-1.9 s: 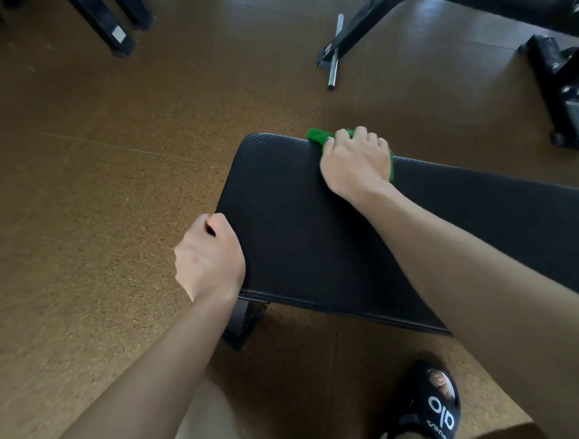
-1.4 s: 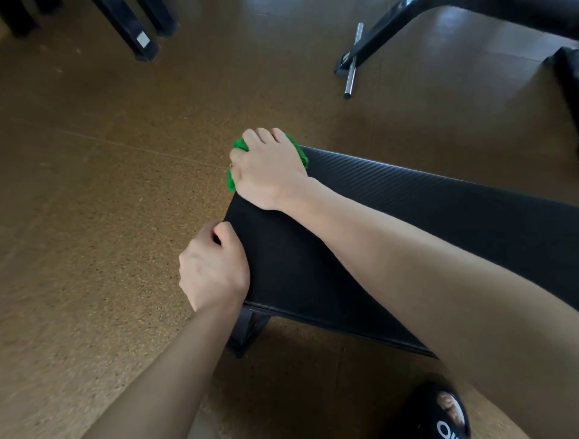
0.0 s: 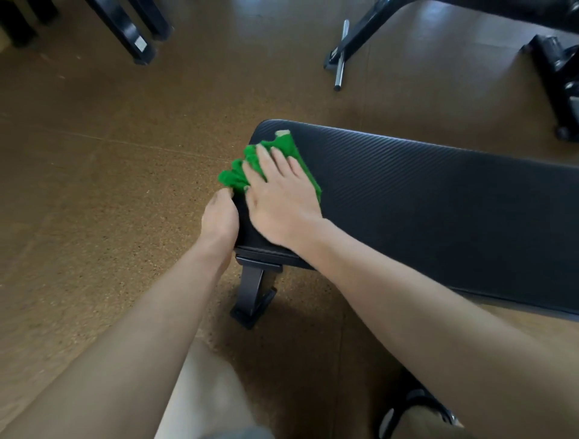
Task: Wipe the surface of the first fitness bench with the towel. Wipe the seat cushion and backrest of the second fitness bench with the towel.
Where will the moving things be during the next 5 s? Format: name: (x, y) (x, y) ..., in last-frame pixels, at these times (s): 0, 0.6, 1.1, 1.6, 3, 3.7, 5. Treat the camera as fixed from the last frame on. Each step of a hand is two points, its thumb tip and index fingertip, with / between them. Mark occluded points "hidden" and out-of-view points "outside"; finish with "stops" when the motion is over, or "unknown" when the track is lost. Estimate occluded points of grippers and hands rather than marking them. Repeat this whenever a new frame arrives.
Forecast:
green towel: (270, 168) (256, 226) (279, 237) (242, 164) (391, 227) (257, 229) hidden
left hand: (228, 194)/(247, 201) (199, 226)/(232, 219) (207, 234)/(238, 223) (201, 206)/(218, 200) (239, 201)/(231, 182) (201, 191)/(203, 190) unknown
right hand: (252, 187)/(250, 161) (270, 250)/(234, 237) (304, 258)/(263, 246) (240, 168)/(244, 161) (390, 233)/(389, 207) (277, 260)/(243, 248) unknown

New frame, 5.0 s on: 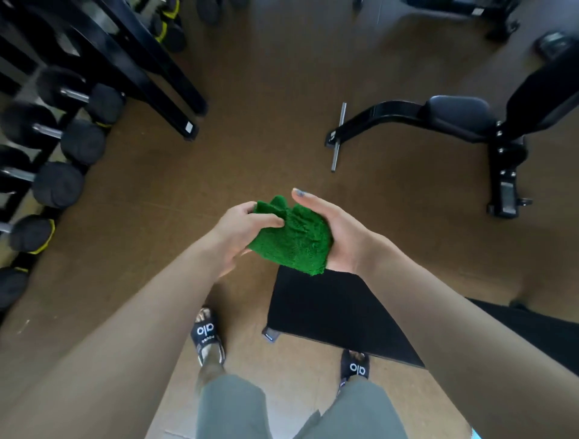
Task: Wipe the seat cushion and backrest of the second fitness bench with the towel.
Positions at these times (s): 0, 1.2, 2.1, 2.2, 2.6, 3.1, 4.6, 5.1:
green towel: (291, 235) (289, 70) (437, 33) (457, 32) (487, 68) (468, 111) (478, 116) (474, 115)
left hand: (282, 223)/(282, 215) (293, 49)/(299, 56) (450, 13)/(452, 18) (468, 23)/(469, 25) (489, 62)/(488, 57) (474, 109)/(467, 108) (478, 115)/(487, 115) (475, 114)/(484, 114)
right hand: (293, 193)/(269, 214) (303, 69)/(302, 66) (448, 41)/(451, 44) (464, 61)/(463, 66) (495, 107)/(492, 113) (486, 132)/(482, 141) (490, 134)/(486, 138) (489, 135)/(486, 137)

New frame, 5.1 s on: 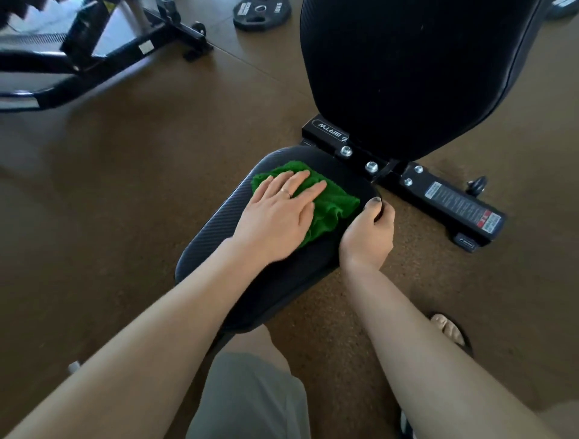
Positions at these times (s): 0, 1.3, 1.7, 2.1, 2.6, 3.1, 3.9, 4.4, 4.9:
green towel: (308, 199) (231, 224) (264, 174) (223, 227) (228, 223) (268, 270) (351, 196) (338, 221) (350, 202)
left hand: (309, 199)/(321, 177) (216, 223)/(218, 203) (251, 168)/(248, 182) (202, 227)/(202, 224) (211, 227)/(208, 211) (292, 288)/(294, 253) (388, 216)/(394, 185) (357, 251)/(384, 225) (380, 225)/(391, 208)
right hand: (382, 203)/(373, 200) (380, 202)/(375, 202) (382, 202)/(372, 205) (383, 203)/(372, 206) (383, 204)/(370, 206) (382, 203)/(372, 203) (410, 216)/(372, 210) (398, 202)/(364, 211) (405, 204)/(370, 215)

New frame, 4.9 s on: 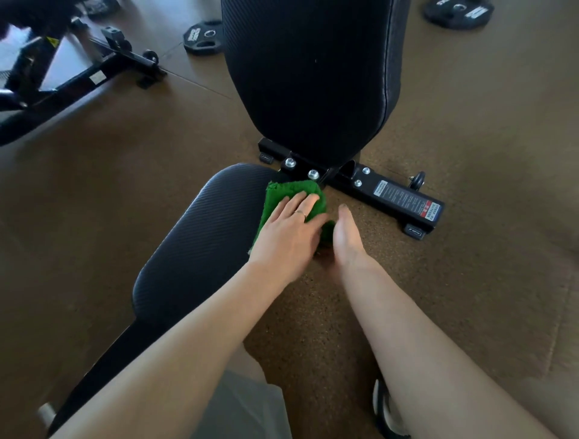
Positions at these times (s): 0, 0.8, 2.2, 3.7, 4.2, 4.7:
green towel: (291, 208) (249, 197) outside outside outside outside
left hand: (318, 226)/(328, 209) (219, 180)/(252, 167) outside outside unknown
right hand: (339, 205)/(314, 218) outside outside unknown

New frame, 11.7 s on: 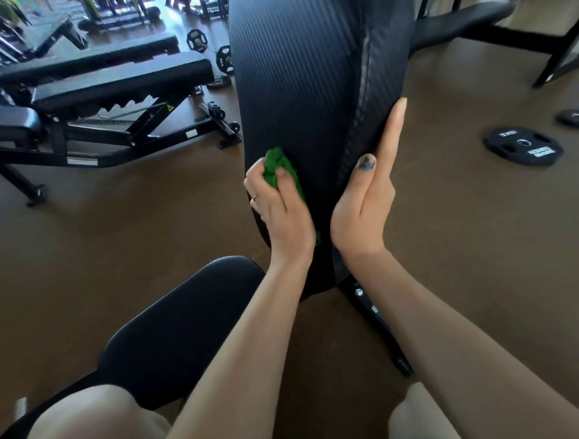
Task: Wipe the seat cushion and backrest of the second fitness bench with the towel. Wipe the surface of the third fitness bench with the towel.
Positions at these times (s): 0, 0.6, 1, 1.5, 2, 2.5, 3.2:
green towel: hidden (291, 136) (302, 99) (287, 267) (325, 268) (308, 276) hidden

